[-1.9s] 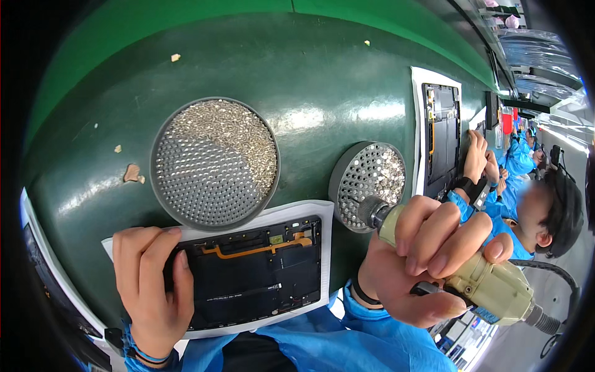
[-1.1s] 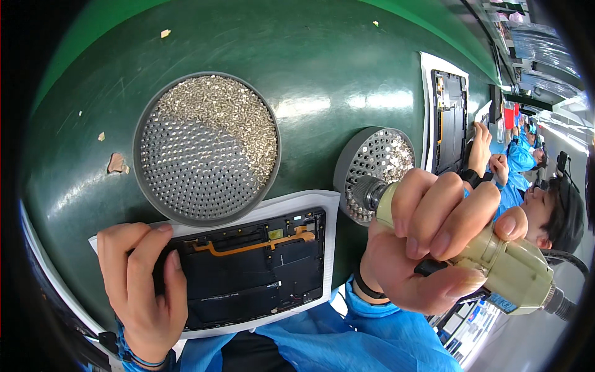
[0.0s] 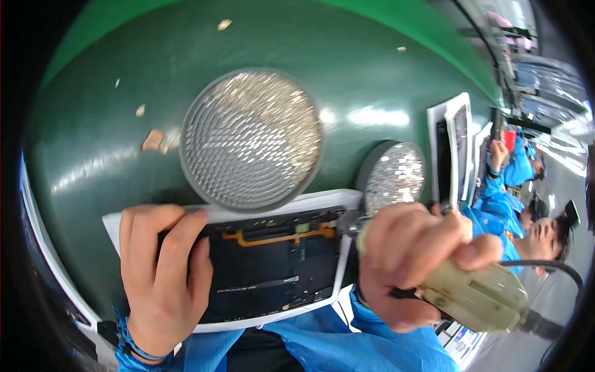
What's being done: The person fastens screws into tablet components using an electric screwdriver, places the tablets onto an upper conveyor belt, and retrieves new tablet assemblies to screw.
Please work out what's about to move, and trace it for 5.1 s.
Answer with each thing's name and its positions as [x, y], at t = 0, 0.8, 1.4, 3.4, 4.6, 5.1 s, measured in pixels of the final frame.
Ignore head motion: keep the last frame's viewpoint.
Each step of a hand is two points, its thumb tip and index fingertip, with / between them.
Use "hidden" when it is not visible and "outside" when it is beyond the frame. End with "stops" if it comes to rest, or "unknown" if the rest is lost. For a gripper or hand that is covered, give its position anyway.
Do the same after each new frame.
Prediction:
pale green electric screwdriver: [446, 274] [431, 313] [441, 313] [453, 317] [423, 296] [510, 368]
left hand: [194, 249]/[201, 220] [189, 239]/[192, 216] [201, 249]/[199, 229] [192, 255]/[203, 229] [207, 252]/[219, 236] [202, 234]/[209, 224]
right hand: [406, 332]/[476, 256] [323, 318]/[440, 296] [360, 312]/[451, 297] outside/[502, 291] [347, 307]/[426, 271] unknown

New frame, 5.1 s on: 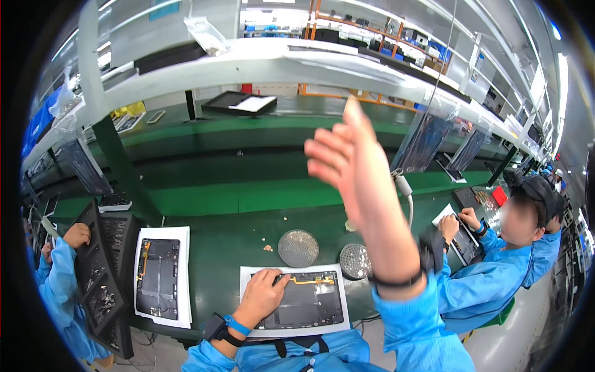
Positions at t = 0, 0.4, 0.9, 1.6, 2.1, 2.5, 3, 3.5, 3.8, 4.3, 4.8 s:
pale green electric screwdriver: [351, 224] [351, 224] [351, 224] [351, 224] [351, 224] [351, 224] [351, 224] [395, 228] [391, 229] [359, 252] [351, 250]
black tablet assembly on white sheet: [339, 71] [347, 63] [334, 60] [186, 300] [160, 273] stops
left hand: [282, 286]/[287, 278] [283, 289]/[290, 279] [285, 284]/[292, 270] [169, 328]/[170, 306] [146, 337]/[166, 328] [226, 355]/[229, 348] [274, 340]/[273, 333] [286, 294]/[291, 280] [283, 294]/[290, 279] [283, 298]/[288, 283] [287, 297]/[291, 284]
right hand: [342, 122]/[335, 134] [342, 46]/[331, 66] [365, 66]/[357, 68] [221, 296]/[223, 293] [176, 270]/[180, 268] [169, 272]/[178, 267] [282, 296]/[289, 281] [375, 221]/[406, 219] [380, 221]/[389, 217] [326, 239]/[341, 220] [315, 243]/[322, 214]

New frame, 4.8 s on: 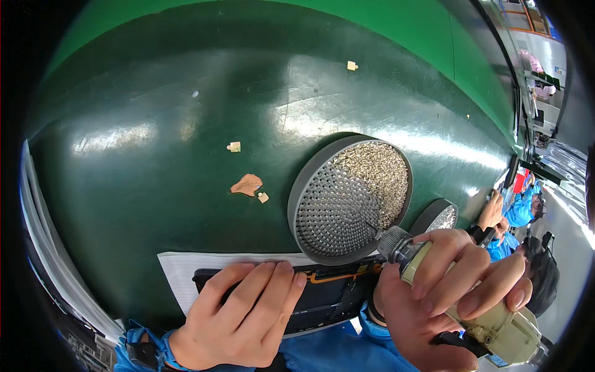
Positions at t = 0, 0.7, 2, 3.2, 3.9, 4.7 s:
pale green electric screwdriver: [470, 302] [470, 303] [393, 347] [467, 318] [465, 313] [396, 358]
left hand: [282, 303]/[299, 278] [285, 304]/[301, 279] [286, 295]/[297, 279] [268, 302]/[291, 275] [272, 306]/[293, 277] [293, 290]/[293, 277]
right hand: outside/[542, 295] outside/[542, 297] outside outside/[513, 313] outside/[509, 305] outside

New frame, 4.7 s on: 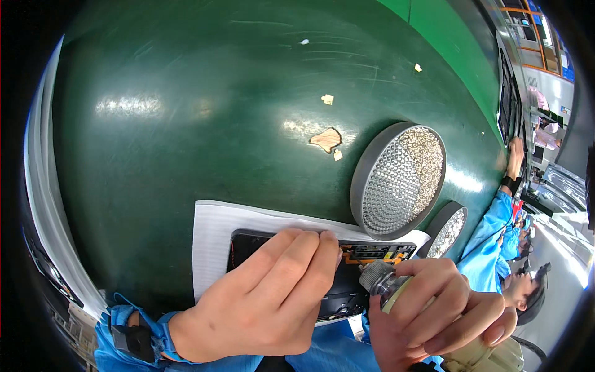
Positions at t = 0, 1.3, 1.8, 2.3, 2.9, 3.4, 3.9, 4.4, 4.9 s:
pale green electric screwdriver: [442, 325] [434, 290] [504, 232] stops
black tablet assembly on white sheet: [325, 274] [325, 274] [304, 289] [282, 249] [317, 261] [319, 249] [315, 263] [321, 269] [326, 278]
left hand: [323, 269]/[336, 249] [249, 250]/[282, 236] [213, 300]/[176, 269] [187, 252]/[145, 212] [182, 259]/[146, 228] [190, 248]/[155, 209] [196, 246]/[158, 210] [184, 242]/[155, 214] [187, 247]/[163, 222]
right hand: outside/[524, 329] [383, 349]/[487, 290] [363, 294]/[419, 274] [349, 255]/[364, 245] [365, 275]/[372, 279] [363, 264]/[374, 254] [379, 266]/[385, 267] [379, 272]/[383, 276] [375, 270]/[379, 269]

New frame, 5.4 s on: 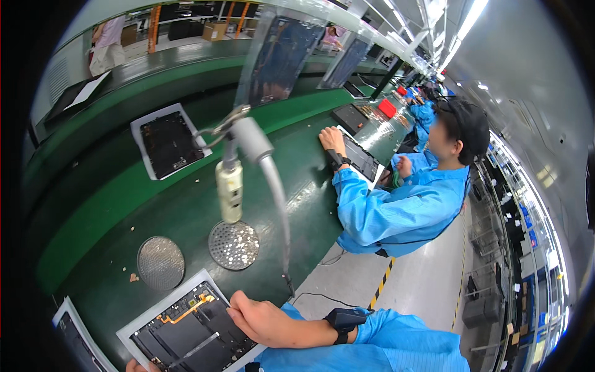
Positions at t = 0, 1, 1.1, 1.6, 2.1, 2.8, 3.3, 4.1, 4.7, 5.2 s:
black tablet assembly on white sheet: [191, 335] [59, 245] stops
black tablet assembly on white sheet: [170, 142] [170, 142] [170, 142] [163, 152] [135, 156] [150, 327] [203, 339] [199, 332] stops
left hand: [150, 362]/[135, 355] [177, 362]/[165, 354] [181, 363]/[173, 355] [170, 362]/[168, 357] [168, 356]/[165, 351] outside/[140, 361] [180, 369]/[171, 352] [171, 351]/[154, 337] [185, 328]/[178, 313] [198, 323]/[194, 308]
right hand: [232, 312]/[238, 305] [122, 144]/[128, 139] [150, 128]/[156, 123] [185, 138]/[189, 132] [150, 143]/[163, 136] [183, 342]/[187, 326] [245, 332]/[253, 324] [245, 297]/[236, 289] [233, 285]/[234, 279] [219, 281]/[215, 276]

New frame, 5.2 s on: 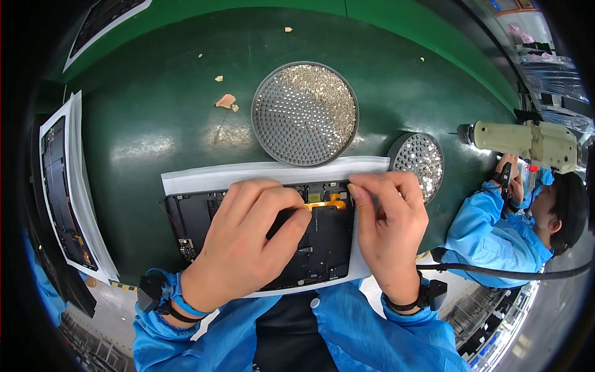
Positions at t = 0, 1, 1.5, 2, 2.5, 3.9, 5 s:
pale green electric screwdriver: [522, 142] [522, 142] [522, 142] [522, 142] [522, 142] [469, 219] [461, 204]
black tablet assembly on white sheet: [265, 237] [265, 237] [267, 238] [281, 226] [295, 232] stops
left hand: [282, 231]/[301, 214] [252, 241]/[272, 222] [185, 258]/[175, 234] [194, 259]/[174, 234] [207, 246]/[203, 222] [256, 202]/[278, 175] [256, 193]/[268, 159]
right hand: [357, 193]/[360, 185] [367, 209]/[367, 190] [355, 228]/[364, 233] [365, 218]/[375, 228] [397, 206]/[445, 186] [477, 280]/[526, 221] [471, 266]/[522, 207]

